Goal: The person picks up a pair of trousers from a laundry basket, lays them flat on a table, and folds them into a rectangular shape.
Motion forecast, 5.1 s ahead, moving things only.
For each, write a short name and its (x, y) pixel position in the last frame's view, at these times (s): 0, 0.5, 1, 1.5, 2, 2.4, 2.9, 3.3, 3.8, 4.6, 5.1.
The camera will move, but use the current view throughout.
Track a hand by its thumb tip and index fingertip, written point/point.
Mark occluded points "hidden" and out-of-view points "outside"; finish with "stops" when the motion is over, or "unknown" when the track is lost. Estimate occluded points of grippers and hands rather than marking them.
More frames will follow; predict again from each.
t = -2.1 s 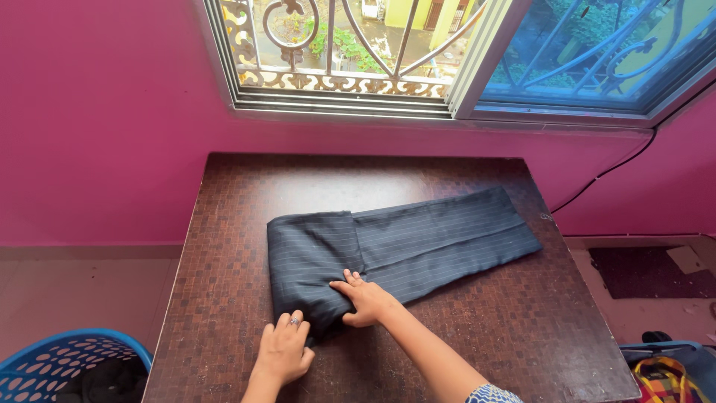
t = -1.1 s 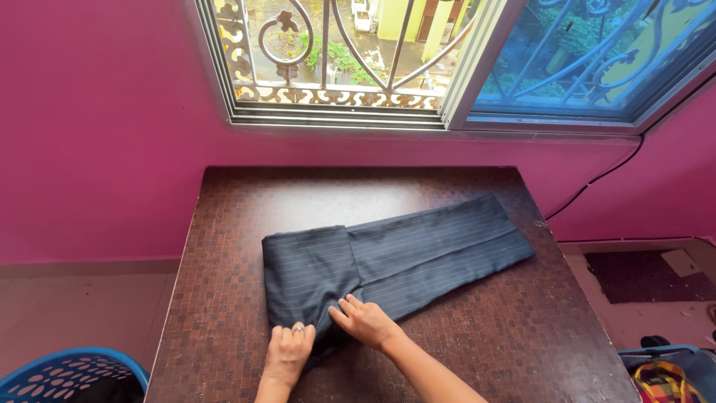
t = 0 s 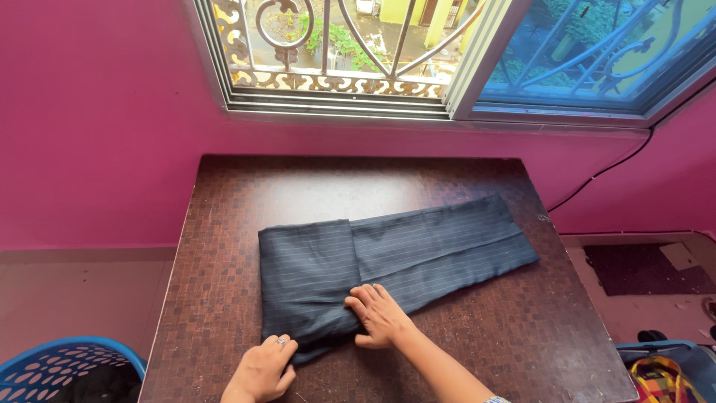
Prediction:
dark pinstriped trousers: (374, 266) (373, 266) (372, 264) (375, 259) (371, 259) (374, 259) (365, 266) (358, 268) (350, 266) (354, 273) (352, 264)
left hand: (288, 366)/(293, 349) (339, 352)/(335, 307) (332, 369)/(325, 322) (330, 350)/(322, 306) (329, 349)/(319, 307) (286, 314)/(258, 306) (267, 302)/(261, 292) (285, 295)/(266, 272) (320, 290)/(301, 285) (274, 265)/(274, 264) (294, 263)/(270, 254)
right hand: (359, 338)/(349, 304) (343, 346)/(346, 290) (333, 349)/(342, 292) (326, 344)/(336, 289) (344, 355)/(352, 301) (342, 356)/(353, 301) (323, 327)/(341, 303) (305, 288)/(303, 290) (311, 268)/(303, 277) (337, 261)/(322, 263) (356, 232)/(332, 241)

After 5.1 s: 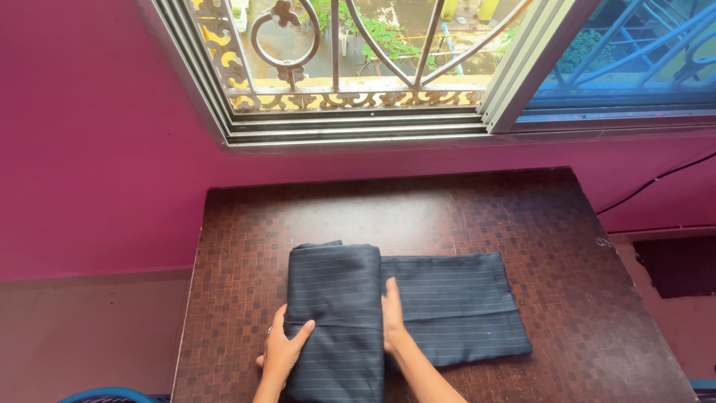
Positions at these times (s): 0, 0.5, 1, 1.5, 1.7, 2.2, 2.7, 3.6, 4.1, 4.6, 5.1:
dark pinstriped trousers: (380, 317) (382, 316) (385, 315) (389, 312) (390, 310) (390, 309) (391, 306) (384, 290) (380, 292) (385, 319) (383, 320)
left hand: (314, 322)/(287, 307) (305, 272)/(301, 265) (320, 280)/(299, 261) (335, 303)/(335, 272) (336, 304)/(336, 270) (349, 257)/(345, 261) (355, 278)/(344, 252) (355, 325)/(332, 280) (349, 332)/(329, 291) (329, 402)/(332, 356) (330, 401)/(329, 368)
right hand: (383, 280)/(356, 288) (370, 300)/(363, 303) (377, 272)/(363, 281) (382, 279)/(391, 252) (375, 268)/(382, 240) (364, 262)/(368, 262) (370, 257)/(375, 248) (341, 278)/(349, 247) (362, 359)/(363, 311) outside/(372, 339) (397, 383)/(390, 375)

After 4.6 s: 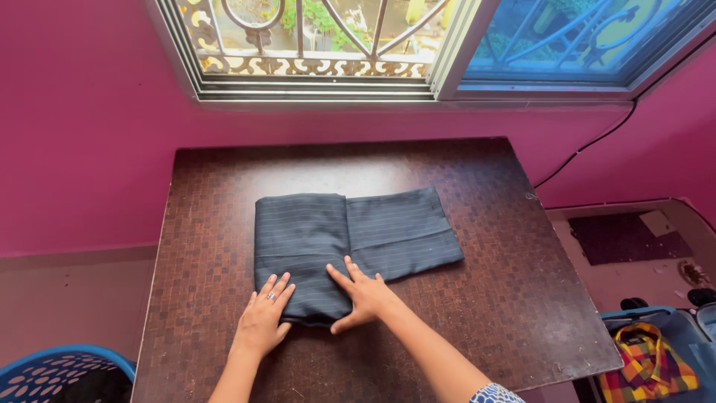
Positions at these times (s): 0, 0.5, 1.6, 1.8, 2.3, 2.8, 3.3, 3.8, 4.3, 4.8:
dark pinstriped trousers: (341, 250) (340, 251) (336, 244) (333, 245) (333, 240) (325, 238) (324, 243) (330, 258) (334, 262) (326, 257)
left hand: (290, 323)/(293, 283) (292, 324)/(291, 296) (306, 322)/(289, 278) (284, 296)/(281, 283) (309, 309)/(290, 278) (271, 291)/(270, 287) (299, 298)/(291, 275) (280, 281)/(285, 284) (307, 326)/(290, 290) (296, 305)/(291, 293)
right hand: (337, 334)/(330, 267) (351, 304)/(346, 296) (338, 288)/(326, 280) (342, 290)/(330, 283) (338, 288)/(330, 281) (337, 293)/(340, 288) (345, 308)/(339, 263) (342, 325)/(341, 292) (310, 275)/(319, 273) (312, 272)/(315, 263)

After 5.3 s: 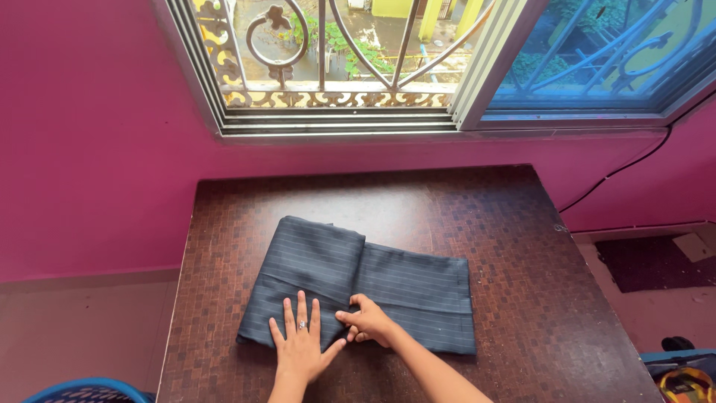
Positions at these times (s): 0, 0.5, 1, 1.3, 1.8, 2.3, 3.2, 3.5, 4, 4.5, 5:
dark pinstriped trousers: (349, 291) (349, 291) (347, 291) (345, 289) (339, 296) (345, 326) (339, 327) (345, 327) (334, 340) (345, 332) (346, 321)
left hand: (342, 342)/(312, 300) (335, 337)/(313, 299) (342, 347)/(313, 300) (355, 363)/(332, 313) (331, 346)/(314, 307) (301, 328)/(256, 330) (279, 349)/(267, 337) (291, 340)/(273, 331) (293, 349)/(269, 329) (339, 362)/(330, 325) outside/(324, 357)
right hand: (338, 315)/(348, 304) (345, 313)/(354, 294) (332, 316)/(323, 282) (352, 303)/(345, 281) (358, 338)/(376, 297) (398, 314)/(419, 292) (389, 304)/(383, 310) (397, 298)/(388, 304) (373, 329)/(376, 296) (355, 358)/(355, 315) (359, 399)/(360, 326)

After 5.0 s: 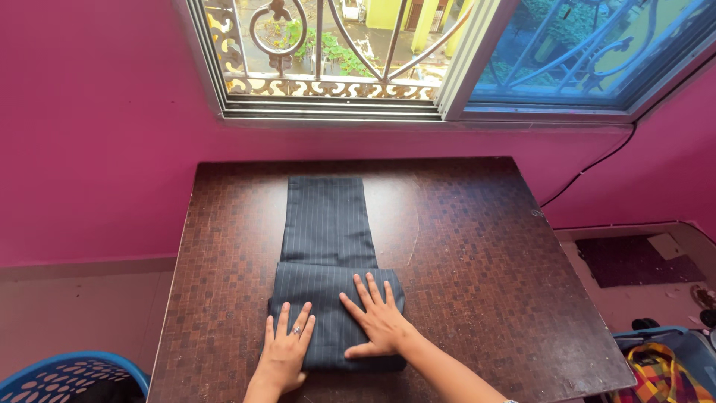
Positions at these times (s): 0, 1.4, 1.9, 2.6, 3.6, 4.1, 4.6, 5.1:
dark pinstriped trousers: (333, 285) (330, 316) (329, 311) (324, 312) (330, 307) (330, 307) (347, 305) (357, 310)
left hand: (303, 376)/(311, 318) (282, 289)/(285, 273) (288, 341)/(241, 318) (310, 307)/(274, 287) (301, 302)/(268, 306) (301, 298)/(274, 304) (295, 297)/(279, 269) (325, 319)/(307, 340)
right hand: (343, 352)/(345, 290) (360, 282)/(353, 264) (366, 304)/(349, 270) (372, 287)/(379, 267) (366, 282)/(364, 281) (365, 279)/(379, 278) (350, 260)/(360, 246) (350, 287)/(352, 258)

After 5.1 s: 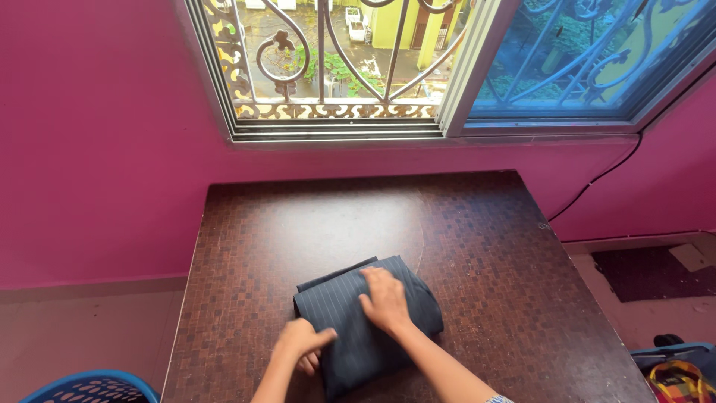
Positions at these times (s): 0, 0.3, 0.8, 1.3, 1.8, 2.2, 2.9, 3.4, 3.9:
dark pinstriped trousers: (365, 324) (365, 323) (370, 326) (366, 306) (361, 284) (357, 285) (359, 298) (358, 300) (369, 303)
left hand: (333, 333)/(316, 354) (315, 311)/(280, 305) (313, 308)/(318, 274) (361, 315)/(337, 281) (357, 289)/(332, 260) (355, 290)/(319, 270) (344, 307)/(318, 301) (321, 301)/(293, 298) (328, 299)/(317, 307)
right hand: (357, 301)/(358, 272) (393, 289)/(427, 277) (377, 291)/(382, 258) (362, 296)/(363, 271) (356, 271)/(355, 246) (363, 293)/(365, 267) (378, 309)/(380, 282) (401, 295)/(418, 292) (403, 308)/(413, 300)

